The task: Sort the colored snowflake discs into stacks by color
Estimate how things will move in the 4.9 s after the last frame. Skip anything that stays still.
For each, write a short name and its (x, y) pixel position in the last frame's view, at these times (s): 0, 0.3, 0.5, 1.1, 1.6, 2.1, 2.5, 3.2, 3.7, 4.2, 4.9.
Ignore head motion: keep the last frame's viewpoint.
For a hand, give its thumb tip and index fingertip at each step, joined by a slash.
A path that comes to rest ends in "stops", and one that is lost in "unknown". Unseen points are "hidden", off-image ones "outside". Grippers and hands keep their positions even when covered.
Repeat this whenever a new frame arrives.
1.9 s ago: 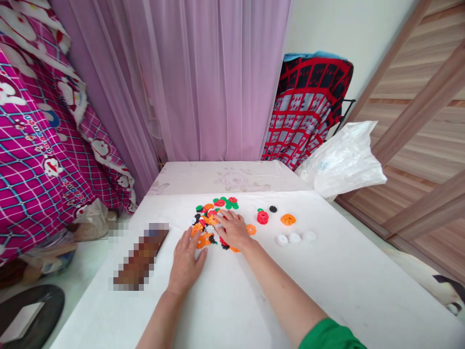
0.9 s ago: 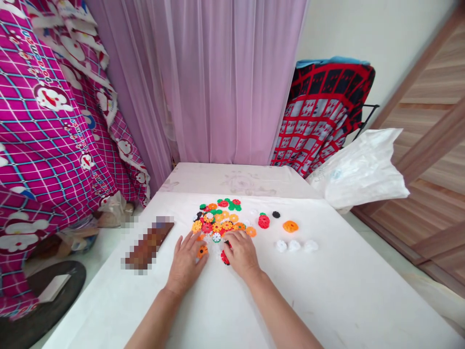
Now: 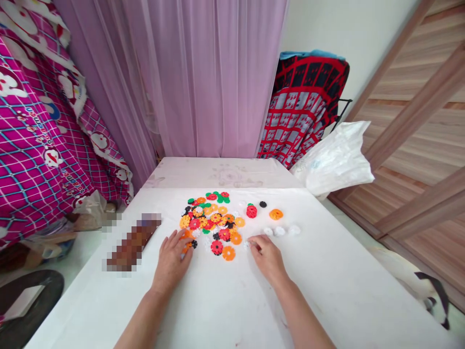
white snowflake disc: (251, 243) (247, 246) (252, 243) (273, 232) (280, 231) stops
orange snowflake disc: (229, 253) (229, 253) (229, 253) (229, 253) (229, 253) (229, 253) (230, 252) (279, 210) (275, 213) (275, 213) (271, 212)
left hand: (189, 248)/(193, 241) (188, 247)/(191, 241) (188, 247)/(191, 241) (188, 247)/(191, 241) (188, 247)/(192, 241) (208, 258)/(215, 243) (206, 254)/(213, 245) (203, 251)/(207, 242) stops
right hand: (253, 245)/(247, 243) (247, 252)/(242, 241) (253, 245)/(252, 232) (269, 233)/(271, 223) (249, 242)/(244, 239) (226, 257)/(224, 246) (231, 257)/(230, 247) (277, 212)/(281, 204) (288, 213)/(283, 211) (288, 217)/(283, 219) (270, 216)/(271, 211)

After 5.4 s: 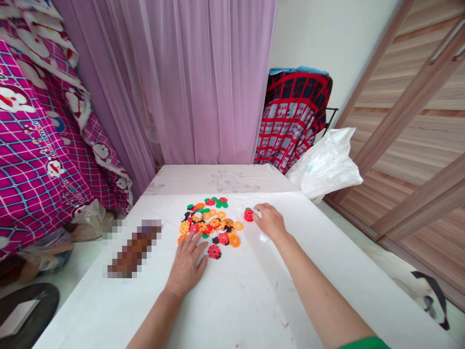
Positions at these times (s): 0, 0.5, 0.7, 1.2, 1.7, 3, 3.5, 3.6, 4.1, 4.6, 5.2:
orange snowflake disc: (235, 240) (235, 241) (236, 241) (240, 244) (241, 241) (239, 231) stops
red snowflake disc: (214, 252) (216, 255) (204, 255) hidden hidden hidden hidden hidden hidden (194, 259) (194, 259)
red snowflake disc: (223, 238) (219, 241) (201, 247) stops
left hand: (204, 255)/(208, 245) (216, 238)/(220, 227) (206, 240)/(208, 230) (230, 246)/(232, 235) (208, 245)/(209, 235) (203, 243)/(204, 233) (202, 243)/(204, 232) (202, 243)/(204, 232) (201, 242)/(204, 232) (189, 238)/(193, 229) (181, 232)/(176, 223)
right hand: (255, 214)/(253, 211) (230, 243)/(224, 235) (238, 245)/(232, 237) (241, 246)/(239, 244) (241, 244)/(241, 239) (240, 234)/(241, 229) (233, 232)/(234, 230) (227, 235)/(231, 231) (240, 229)/(242, 225) (243, 232)/(243, 228) (235, 237)/(232, 237)

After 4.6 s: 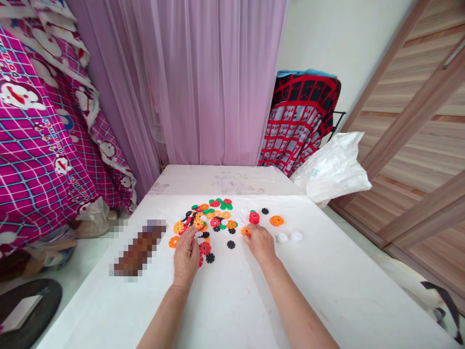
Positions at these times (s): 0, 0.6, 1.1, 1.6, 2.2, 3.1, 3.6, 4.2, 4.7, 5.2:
red snowflake disc: (200, 260) (200, 260) (200, 260) (203, 262) (200, 245) stops
red snowflake disc: (206, 248) (206, 248) (220, 251) (225, 249) stops
orange snowflake disc: hidden hidden hidden hidden (236, 226) (249, 227) (245, 231) stops
left hand: (194, 239)/(197, 230) (185, 233)/(180, 224) (207, 224)/(207, 216) (214, 267)/(204, 235) (192, 239)/(192, 231) (193, 239)/(193, 230) (193, 239)/(193, 230) (193, 239)/(192, 230) (185, 238)/(187, 228) (187, 238)/(187, 228)
right hand: (248, 235)/(248, 231) (240, 240)/(236, 240) (239, 244)/(235, 245) (236, 245)/(231, 245) (236, 229)/(238, 225) (249, 231)/(251, 221) (245, 234)/(246, 227) (245, 232)/(246, 227) (204, 225)/(212, 219) (216, 222)/(214, 218)

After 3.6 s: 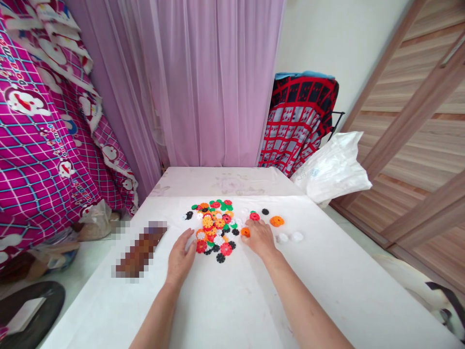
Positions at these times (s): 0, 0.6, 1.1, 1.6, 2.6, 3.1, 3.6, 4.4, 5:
right hand: (245, 235)/(246, 228) (245, 233)/(246, 228) (205, 226)/(212, 220) (216, 223)/(214, 220) (250, 232)/(250, 228) (246, 235)/(247, 229) (245, 235)/(247, 228) (220, 229)/(218, 221) (236, 223)/(235, 216)

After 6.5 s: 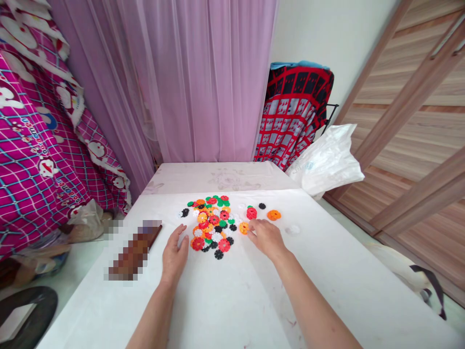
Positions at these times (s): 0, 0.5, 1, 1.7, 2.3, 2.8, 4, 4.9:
orange snowflake disc: (244, 230) (244, 230) (244, 230) (244, 230) (244, 230) (243, 228) (277, 211) (273, 213)
orange snowflake disc: hidden hidden hidden hidden hidden (243, 229) (276, 211) hidden
orange snowflake disc: hidden hidden hidden hidden hidden (243, 229) (276, 210) hidden
orange snowflake disc: (244, 227) (244, 227) (244, 227) (244, 227) (244, 227) (243, 228) (277, 209) (273, 211)
left hand: (185, 236)/(185, 227) (197, 244)/(198, 235) (202, 254)/(198, 242) stops
right hand: (251, 232)/(249, 233) (238, 250)/(234, 253) (224, 250)/(224, 239) (223, 251)/(224, 243) (238, 239)/(237, 234) (242, 232)/(244, 220) (273, 213)/(273, 206) (284, 217)/(280, 220)

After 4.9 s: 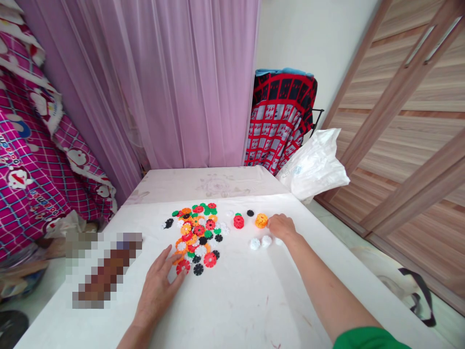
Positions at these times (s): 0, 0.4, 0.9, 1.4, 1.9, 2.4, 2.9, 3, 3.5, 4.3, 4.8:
red snowflake disc: (183, 267) (183, 267) (183, 267) (183, 267) (183, 267) (183, 267) (194, 267) (195, 268) (194, 266) (239, 218) (237, 223)
red snowflake disc: (210, 260) (210, 260) (210, 261) (224, 235) (239, 220) (237, 223) (237, 223) (237, 223) (237, 223) (237, 223) hidden
left hand: (182, 269)/(180, 257) (182, 269)/(182, 258) (189, 273)/(184, 256) (186, 270)/(184, 258) (186, 270)/(185, 258) (187, 270)/(185, 258) (192, 270)/(187, 250) (184, 263)/(178, 246) (169, 261)/(171, 249) unknown
right hand: (272, 224)/(269, 228) (276, 221)/(270, 224) (211, 266)/(212, 257) (225, 238)/(228, 233) (240, 221)/(243, 220) (229, 243)/(228, 246) (221, 255)/(217, 257) (219, 259)/(214, 259) (194, 271)/(196, 265) (240, 220)/(241, 217) (242, 228)/(232, 224)

